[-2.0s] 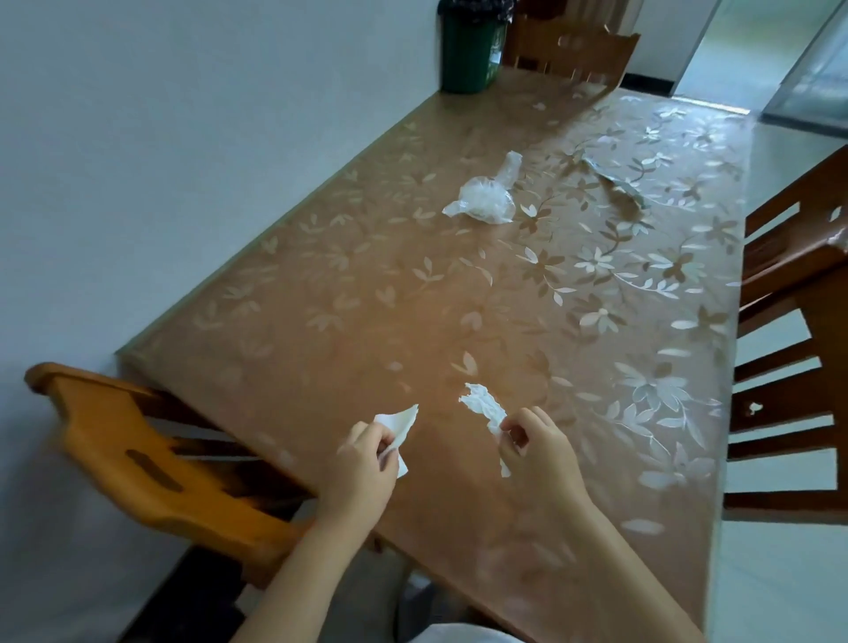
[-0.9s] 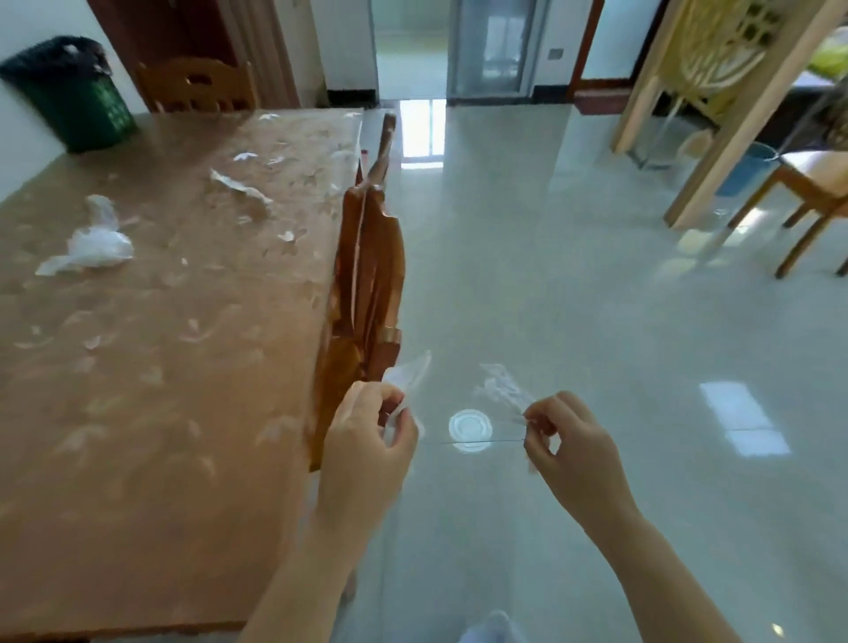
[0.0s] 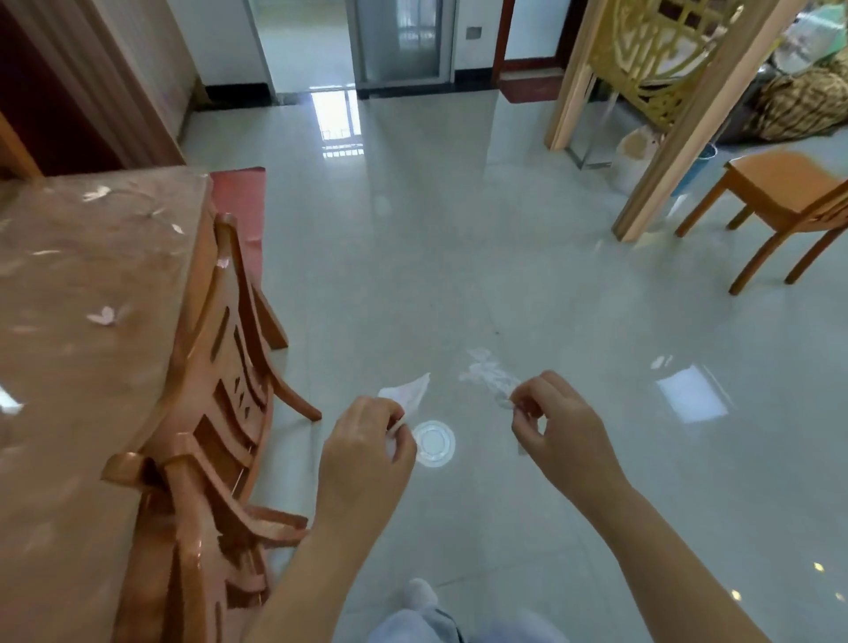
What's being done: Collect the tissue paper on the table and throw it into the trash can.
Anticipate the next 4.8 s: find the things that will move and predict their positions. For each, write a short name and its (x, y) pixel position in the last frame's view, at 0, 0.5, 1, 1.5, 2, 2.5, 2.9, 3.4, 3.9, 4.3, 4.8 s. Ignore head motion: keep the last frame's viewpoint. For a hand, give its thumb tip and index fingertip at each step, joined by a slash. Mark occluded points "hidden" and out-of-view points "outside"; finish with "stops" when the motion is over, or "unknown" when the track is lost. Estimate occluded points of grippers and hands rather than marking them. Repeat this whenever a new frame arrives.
flat white tissue piece: (404, 398) (357, 191) (294, 106) (200, 46) outside outside outside outside outside outside outside
crumpled white tissue piece: (492, 378) (416, 183) (332, 97) (230, 47) outside outside outside outside outside outside hidden
left hand: (395, 434)/(397, 428) (355, 209)/(354, 202) (294, 120)/(294, 112) (202, 48)/(204, 57) outside/(113, 6) outside outside outside outside outside outside
right hand: (522, 413)/(521, 411) (438, 195)/(434, 189) (353, 105)/(347, 100) (251, 53)/(245, 49) (153, 7)/(146, 1) (21, 21)/(15, 14) outside outside outside outside outside

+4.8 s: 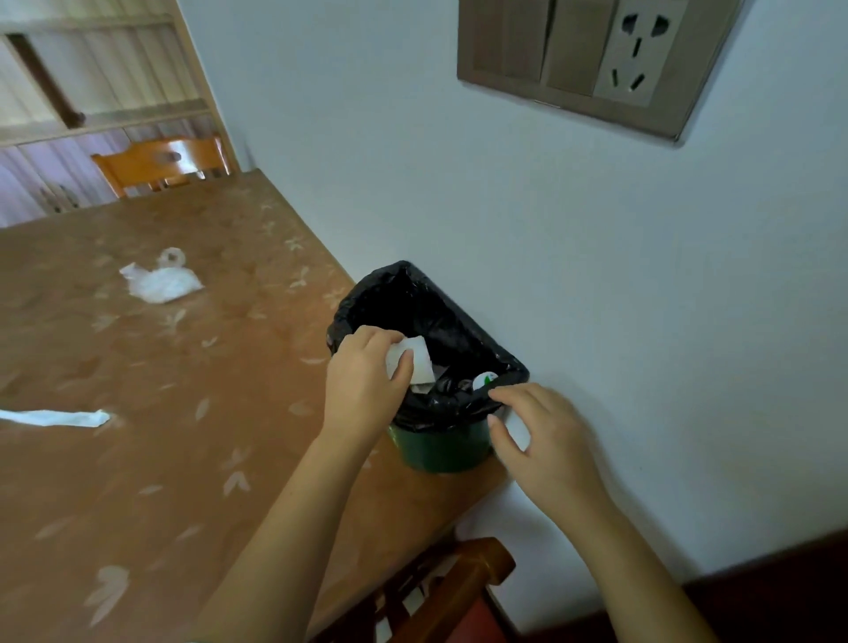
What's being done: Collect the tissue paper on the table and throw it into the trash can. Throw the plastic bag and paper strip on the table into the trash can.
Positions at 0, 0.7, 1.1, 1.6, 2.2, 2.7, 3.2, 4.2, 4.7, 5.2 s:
long white paper strip: (50, 418) (50, 418) (50, 418) (50, 418) (50, 418) (50, 418) (50, 418) (50, 418) (47, 422) (56, 386)
left hand: (405, 349)/(398, 336) outside unknown
right hand: (492, 414)/(487, 395) (143, 632)/(131, 591) outside unknown

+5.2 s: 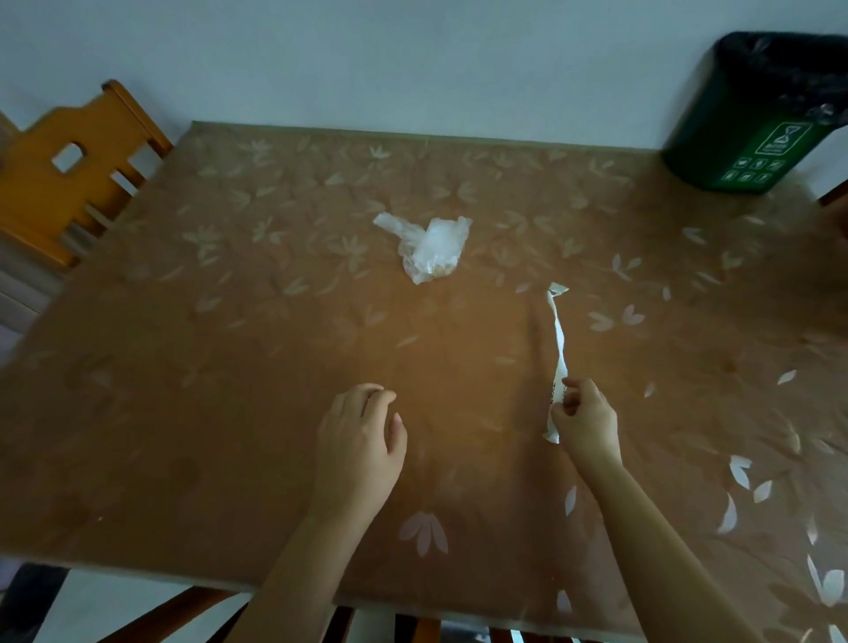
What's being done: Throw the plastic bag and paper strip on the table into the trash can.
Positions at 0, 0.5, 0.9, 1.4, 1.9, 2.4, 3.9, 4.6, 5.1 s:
translucent plastic bag: (432, 247) (432, 247) (437, 235) (461, 260) (426, 383) (476, 631) outside outside outside
long white paper strip: (559, 362) (540, 263) (541, 245) (554, 258) (548, 344) (671, 594) hidden outside outside
left hand: (391, 416)/(390, 402) (446, 286)/(437, 269) (471, 236)/(453, 225) (450, 242)/(452, 239) (421, 367)/(423, 366) (467, 622)/outside outside outside outside
right hand: (560, 407)/(562, 383) (542, 303)/(542, 280) (540, 278)/(541, 257) (553, 293)/(554, 272) (549, 400)/(548, 372) outside unknown

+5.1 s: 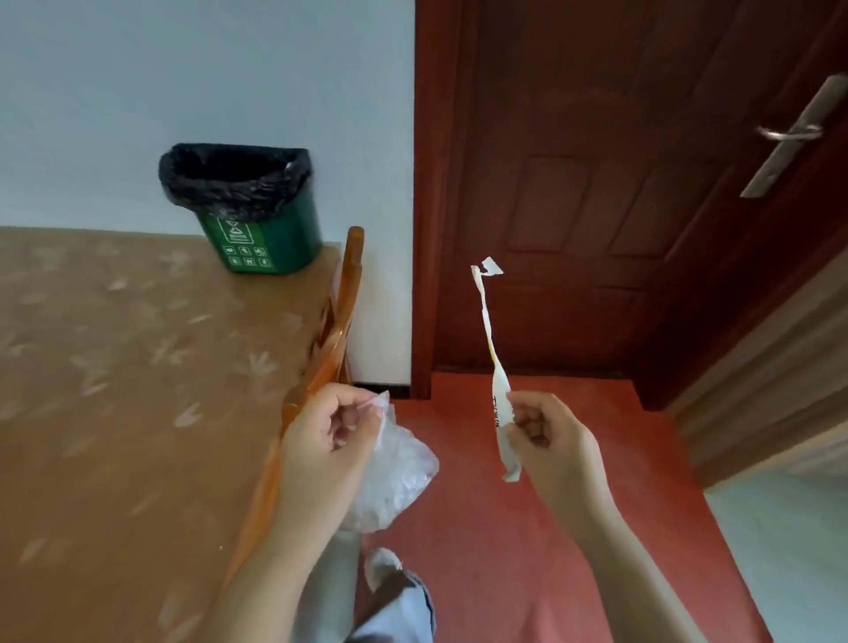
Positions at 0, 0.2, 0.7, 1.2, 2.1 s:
translucent plastic bag: (390, 471) (349, 324) (258, 210) (237, 181) (192, 102)
long white paper strip: (497, 369) (440, 266) (317, 164) (243, 137) (269, 149)
left hand: (382, 406)/(388, 406) (337, 288)/(337, 281) (241, 193)/(244, 183) (202, 179)/(208, 171) (152, 57)/(156, 51)
right hand: (510, 431)/(503, 398) (458, 316)/(447, 291) (349, 198)/(333, 182) (281, 143)/(266, 142) (301, 141)/(294, 136)

